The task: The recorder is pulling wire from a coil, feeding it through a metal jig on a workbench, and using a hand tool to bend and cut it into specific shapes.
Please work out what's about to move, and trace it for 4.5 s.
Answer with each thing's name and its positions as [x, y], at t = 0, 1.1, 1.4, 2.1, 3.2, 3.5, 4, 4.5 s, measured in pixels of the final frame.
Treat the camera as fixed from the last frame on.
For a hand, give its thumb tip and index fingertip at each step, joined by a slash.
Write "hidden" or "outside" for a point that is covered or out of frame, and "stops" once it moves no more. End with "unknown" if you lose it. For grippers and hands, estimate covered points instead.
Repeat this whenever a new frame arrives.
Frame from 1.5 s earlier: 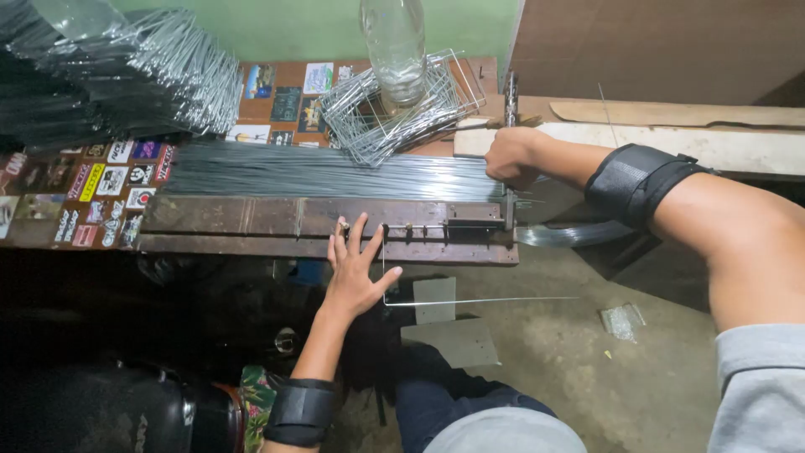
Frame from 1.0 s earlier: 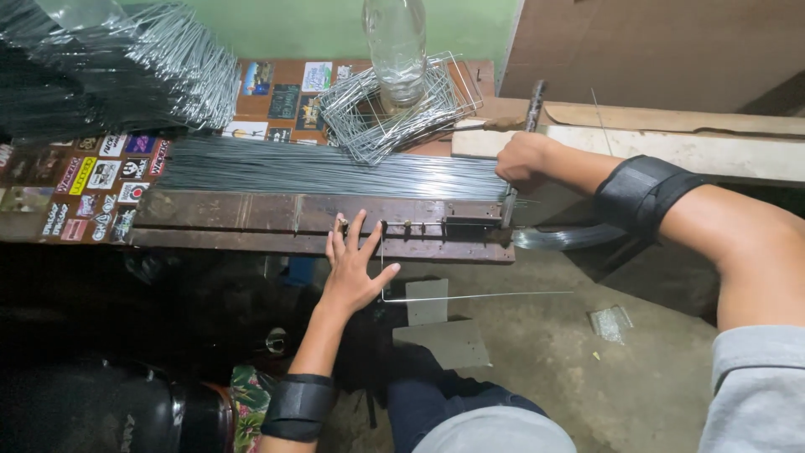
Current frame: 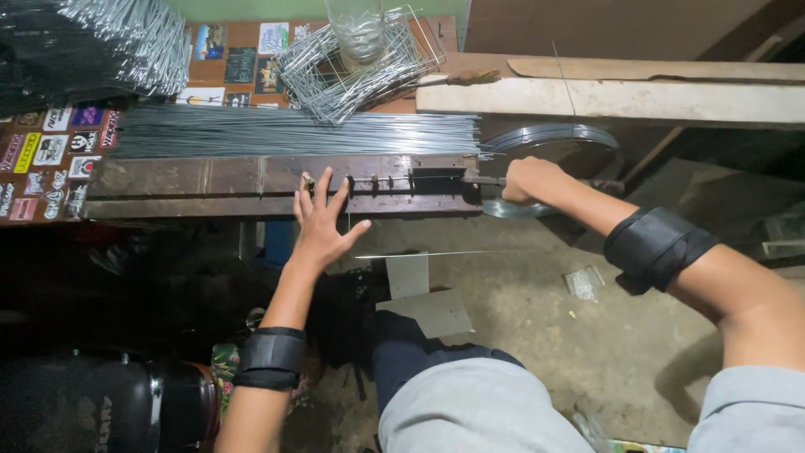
metal bending lever tool: [543, 184] [533, 215] [514, 251] [573, 143] [506, 180] [510, 184] stops
wire bent into a rectangle: [352, 255] [350, 259] [350, 260] [330, 117] [351, 220] stops
left hand: [367, 227]/[347, 183] [361, 223]/[343, 188] [360, 220]/[343, 186] [334, 165]/[335, 145] [351, 244]/[348, 224] [350, 245]/[349, 225] [349, 247]/[345, 220] [350, 246]/[347, 218]
right hand: [514, 191]/[522, 188] [505, 215]/[510, 213] [495, 259]/[484, 262] [546, 152]/[527, 144] [477, 192]/[462, 177] [482, 193]/[472, 180] [495, 189]/[478, 177] [494, 183]/[479, 173]

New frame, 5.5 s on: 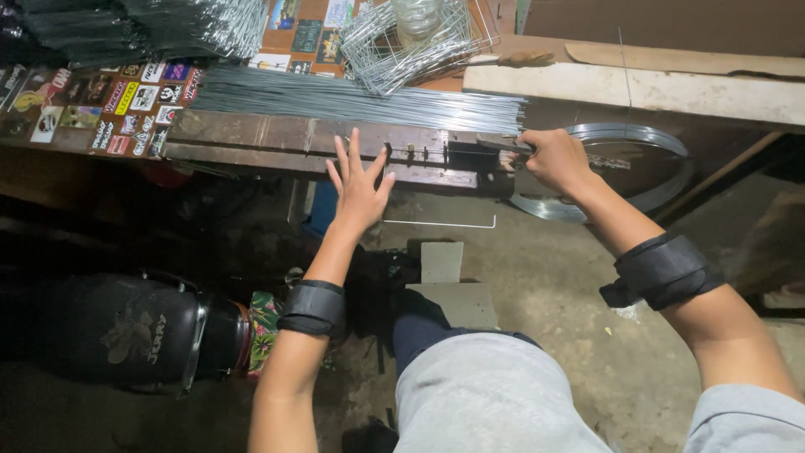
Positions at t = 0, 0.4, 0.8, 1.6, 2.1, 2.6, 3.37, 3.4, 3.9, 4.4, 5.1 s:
metal bending lever tool: [551, 152] [567, 145] [585, 118] [546, 79] [517, 82] [520, 84] [526, 81] [526, 81] [528, 80] [534, 83] [566, 143]
right hand: [530, 154]/[519, 143] [552, 152]/[536, 140] [568, 133]/[557, 122] [530, 111]/[538, 112] [514, 112]/[519, 113] [521, 117]/[519, 115] [522, 114]/[522, 112] [523, 114]/[522, 112] [523, 114]/[525, 112] [527, 119]/[527, 116] [551, 161]/[561, 161]

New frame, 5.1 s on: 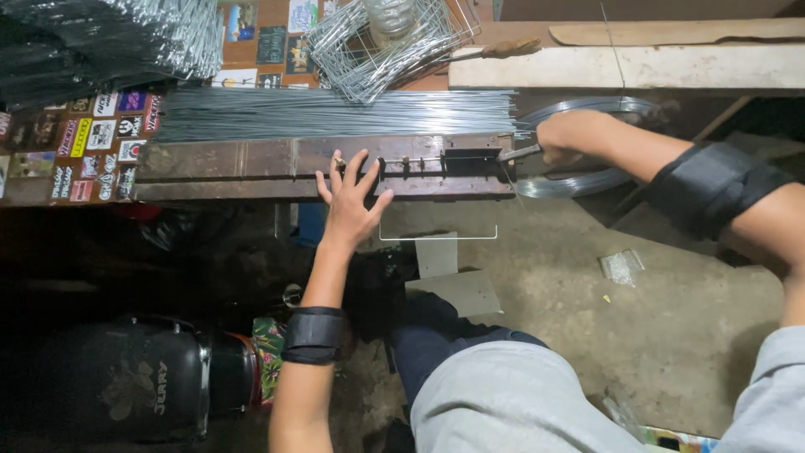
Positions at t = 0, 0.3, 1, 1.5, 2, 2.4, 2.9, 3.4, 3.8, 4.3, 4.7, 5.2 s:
metal bending lever tool: [569, 138] [567, 171] [559, 182] [564, 188] [532, 225] [539, 200] [546, 163] [550, 170] [551, 171] [547, 173] stops
wire bent into a rectangle: [381, 232] [382, 233] [381, 234] [382, 236] [386, 236] [449, 163] [471, 277] [479, 281] stops
left hand: [391, 196]/[378, 167] [392, 196]/[379, 167] [390, 198]/[377, 168] [390, 200]/[376, 168] [394, 190]/[375, 162] [400, 190]/[406, 166] [432, 234]/[421, 201] [442, 241]/[431, 205] [437, 239]/[428, 203] [433, 243]/[422, 209] [439, 241]/[427, 207] [439, 240]/[429, 205]
right hand: [556, 159]/[565, 157] [548, 178]/[551, 174] [540, 186]/[550, 180] [540, 190]/[553, 188] [500, 216]/[510, 220] [504, 206]/[512, 208] [518, 163]/[524, 164] stops

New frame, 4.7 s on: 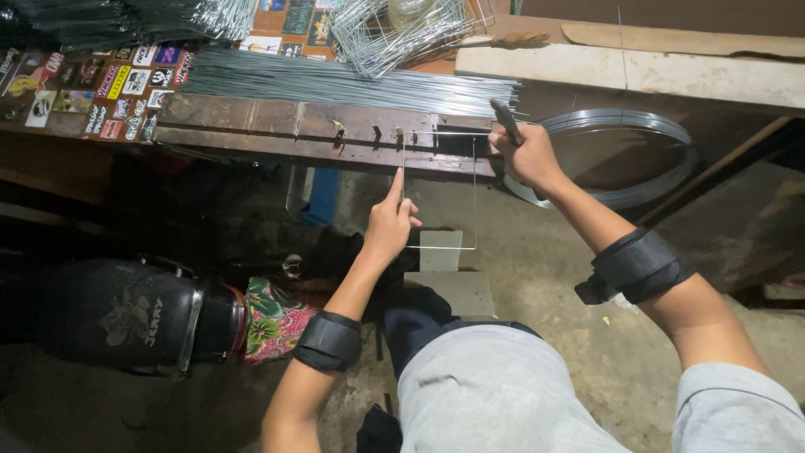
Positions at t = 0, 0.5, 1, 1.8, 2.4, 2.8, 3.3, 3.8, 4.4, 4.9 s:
metal bending lever tool: [518, 143] [518, 143] [521, 145] [521, 143] [520, 138] [520, 137] [515, 138] [515, 137] [582, 88] [552, 58]
left hand: [407, 202]/[400, 168] [407, 201]/[402, 167] [406, 198]/[400, 162] [403, 198]/[398, 162] [407, 195]/[404, 160] [418, 201]/[409, 166] [415, 185]/[408, 169] [415, 158]/[410, 135] [420, 165]/[409, 132] [418, 165]/[409, 135]
right hand: [491, 137]/[494, 144] [494, 140]/[498, 143] [494, 142]/[500, 150] [495, 140]/[498, 146] [499, 137]/[501, 140] [510, 144]/[512, 145] [502, 139]/[497, 134] [503, 140]/[497, 133] [554, 122]/[550, 105] [531, 95]/[541, 94]

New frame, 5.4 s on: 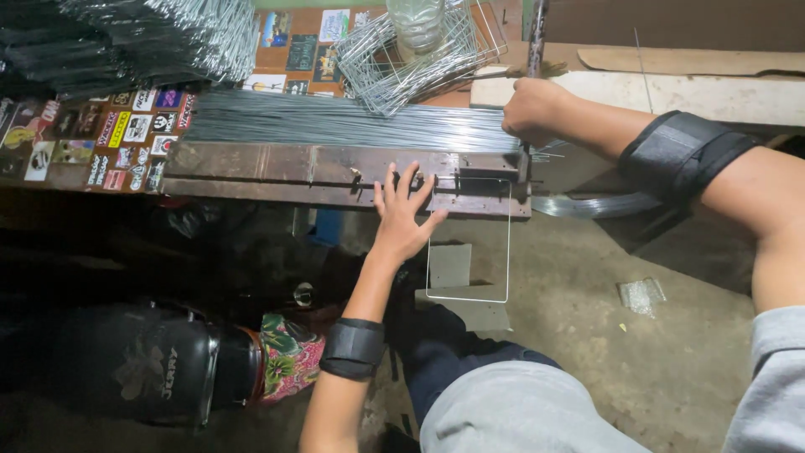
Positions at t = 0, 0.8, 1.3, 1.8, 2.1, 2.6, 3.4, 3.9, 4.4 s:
metal bending lever tool: [531, 94] [545, 98] [586, 161] [577, 197] [588, 191] [559, 244] [550, 237] [582, 180] [588, 160]
wire bent into a rectangle: [467, 299] [464, 297] [461, 298] [463, 297] [464, 295] [465, 299] [462, 235] [487, 275] [490, 262]
left hand: [445, 215]/[432, 180] [444, 214]/[432, 179] [443, 214]/[432, 179] [444, 211]/[433, 176] [443, 210]/[432, 177] [442, 207]/[430, 180] [446, 187]/[454, 174] [439, 197]/[447, 170] [427, 196]/[438, 173]
right hand: [536, 131]/[538, 130] [542, 138]/[542, 133] [563, 180]/[568, 171] [554, 202]/[562, 203] [558, 199]/[567, 194] [523, 219]/[524, 234] [518, 236]/[514, 233] [544, 192]/[537, 184] [549, 166]/[546, 155]

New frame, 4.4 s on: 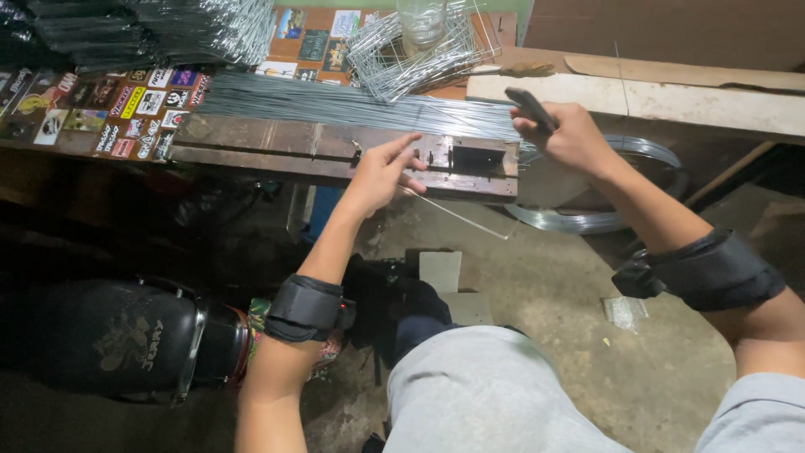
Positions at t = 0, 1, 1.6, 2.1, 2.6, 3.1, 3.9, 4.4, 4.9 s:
metal bending lever tool: [548, 123] [543, 127] [543, 133] [576, 118] [574, 146] [521, 151] [496, 129] [545, 117] [633, 167]
wire bent into a rectangle: [463, 218] [461, 209] [462, 212] [466, 202] outside outside hidden hidden hidden
left hand: [408, 152]/[421, 136] [405, 140]/[417, 128] [404, 143]/[416, 132] [400, 138]/[411, 124] outside [376, 20]/[381, 17] [336, 117]/[331, 108] [350, 134]/[346, 103] [356, 155]/[366, 147]
right hand: [514, 126]/[514, 121] [516, 134]/[517, 140] [517, 134]/[521, 143] [553, 120]/[548, 114] [551, 120]/[543, 123] [511, 155]/[492, 147] [479, 138]/[471, 131] [524, 128]/[514, 111] [611, 163]/[598, 152]

